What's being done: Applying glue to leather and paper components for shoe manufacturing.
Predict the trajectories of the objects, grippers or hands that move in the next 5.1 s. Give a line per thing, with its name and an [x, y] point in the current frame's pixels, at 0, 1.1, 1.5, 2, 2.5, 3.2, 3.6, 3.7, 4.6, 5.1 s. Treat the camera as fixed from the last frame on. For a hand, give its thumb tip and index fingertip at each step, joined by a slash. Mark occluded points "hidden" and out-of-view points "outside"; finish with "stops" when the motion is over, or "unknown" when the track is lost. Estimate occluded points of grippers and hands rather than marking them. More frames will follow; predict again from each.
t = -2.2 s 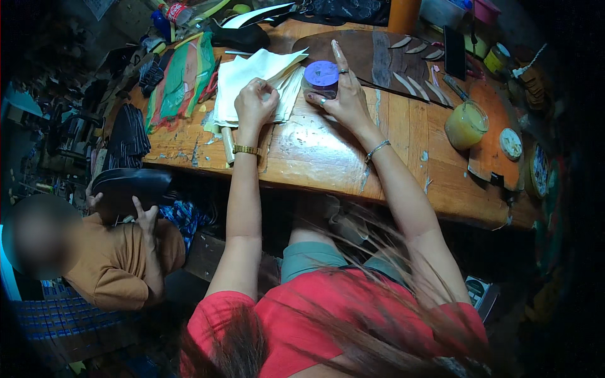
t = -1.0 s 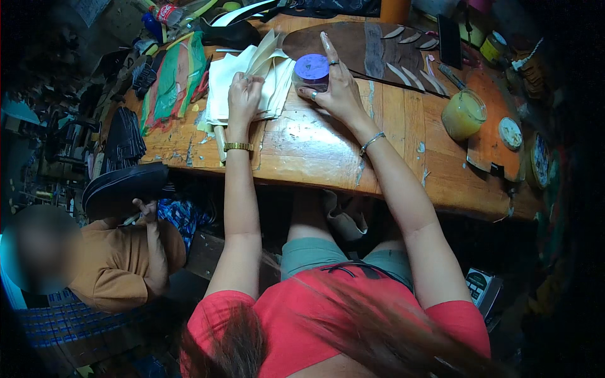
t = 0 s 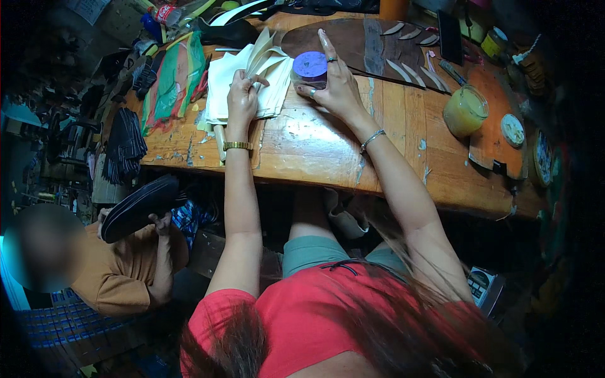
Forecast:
small jar with purple lid: [310, 72] [309, 72] [309, 71] [309, 62] [256, 64] stops
stack of cream lining sheets: [259, 65] [265, 62] [265, 59] [240, 59] [194, 46] [384, 125] [373, 136] [370, 133] [367, 137] [367, 137]
left hand: [253, 83]/[262, 79] [275, 83]/[264, 81] [268, 80]/[262, 81] [241, 72]/[240, 76] [191, 56]/[183, 49] [369, 147]/[385, 131] [346, 131]/[353, 118] [352, 115]/[350, 103] [367, 88]/[368, 84] [369, 92]/[370, 81]
right hand: [301, 86]/[326, 31] [301, 85]/[324, 31] [301, 86]/[324, 31] [293, 77]/[331, 22] [248, 81]/[277, 22] [486, 119]/[497, 94] [480, 105]/[470, 85] [477, 102]/[468, 86] [482, 133]/[466, 102] [394, 116]/[390, 91]

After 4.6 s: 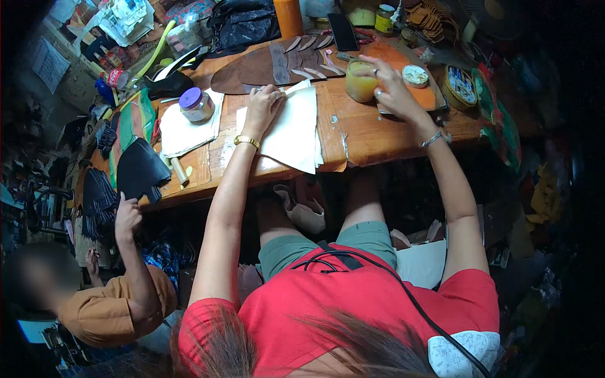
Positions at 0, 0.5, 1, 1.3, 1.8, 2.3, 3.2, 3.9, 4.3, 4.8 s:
cream lining sheet: [289, 128] [289, 128] [289, 128] [289, 128] [289, 128] [289, 128] [289, 128] [289, 128] [291, 124] [301, 93]
left hand: [282, 98]/[283, 95] [285, 100]/[283, 91] [286, 102]/[287, 95] [282, 102]/[286, 95] [283, 100]/[286, 95] [279, 99]/[285, 94] [280, 98]/[277, 89] [279, 96]/[275, 91] [281, 92]/[279, 88] [306, 56]/[305, 53]
right hand: [383, 89]/[359, 73] [310, 111]/[301, 94] [309, 116]/[296, 98] [318, 142]/[301, 125] [315, 137]/[302, 130] [315, 159]/[303, 130] [313, 139]/[305, 111] [318, 195]/[303, 162] [341, 129]/[337, 109] [351, 123]/[352, 99]

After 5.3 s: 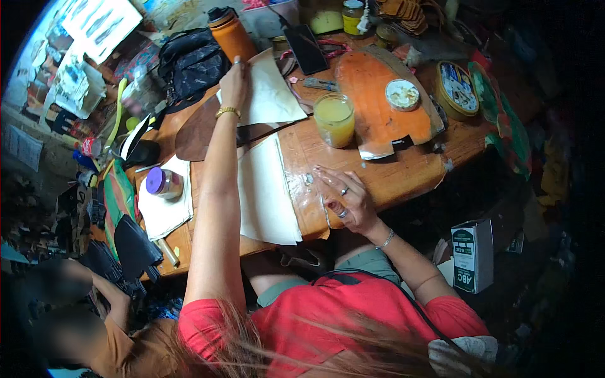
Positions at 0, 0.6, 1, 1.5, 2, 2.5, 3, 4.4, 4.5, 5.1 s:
cream lining sheet: [264, 94] [277, 96] stops
cream lining sheet: [266, 191] [266, 191] [266, 191] [266, 191] [266, 191] [266, 191] [266, 191] [239, 153] [246, 125] [250, 103]
left hand: [250, 66]/[240, 59] [252, 121]/[242, 112] [253, 159]/[242, 151] [252, 153]/[244, 151] [253, 153]/[243, 154] [249, 149]/[241, 151] [244, 149]/[237, 150] [237, 98]/[238, 91] [237, 80]/[239, 75] [240, 74]/[234, 70]
right hand: [326, 203]/[318, 175] [321, 134]/[331, 98] [340, 68]/[344, 34] [281, 173]/[269, 154] [281, 171]/[265, 150] [288, 191]/[270, 164] [286, 202]/[262, 178] [343, 198]/[313, 179] [341, 202]/[312, 181] [326, 213]/[310, 182]

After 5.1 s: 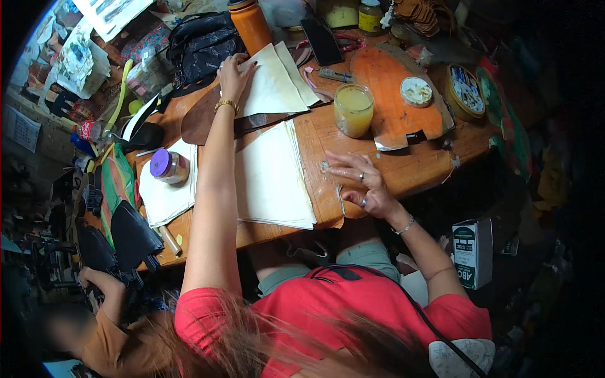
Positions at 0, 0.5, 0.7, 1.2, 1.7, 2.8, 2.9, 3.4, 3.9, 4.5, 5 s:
cream lining sheet: [268, 87] [287, 82] stops
cream lining sheet: [273, 178] [273, 178] [273, 178] [273, 178] [273, 178] [269, 161] [260, 141] [260, 91] stops
left hand: [252, 60]/[246, 56] [266, 122]/[262, 114] [268, 143]/[258, 133] [262, 137]/[258, 133] [263, 136]/[259, 131] [253, 123]/[248, 120] [245, 103]/[242, 100] [240, 63]/[235, 63] [257, 96]/[255, 87] [266, 143]/[257, 141] [268, 141]/[256, 138]
right hand: [344, 200]/[327, 170] [341, 106]/[351, 86] [370, 69]/[365, 58] [322, 158]/[323, 134] [288, 150]/[276, 120] [335, 225]/[307, 223] [352, 205]/[313, 205] [381, 142]/[364, 119] [359, 80]/[358, 74] [300, 173]/[284, 149] [293, 158]/[274, 131]

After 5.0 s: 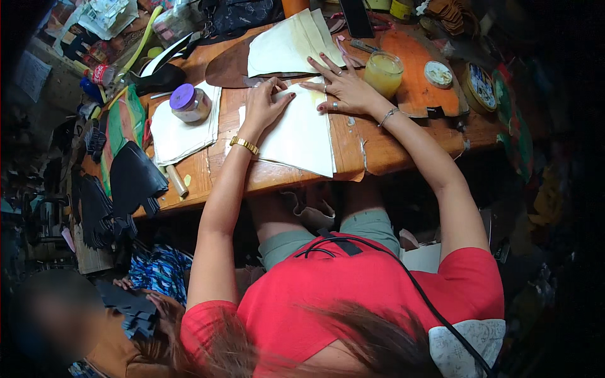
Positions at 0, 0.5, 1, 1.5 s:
cream lining sheet: [295, 133] [295, 133] [295, 133] [289, 80]
left hand: [294, 94]/[282, 90] [292, 92]/[280, 91] [285, 88]/[276, 87] [273, 48]/[271, 43]
right hand: [317, 113]/[302, 85] [333, 182]/[308, 150] [334, 194]/[308, 165] [392, 134]/[354, 119]

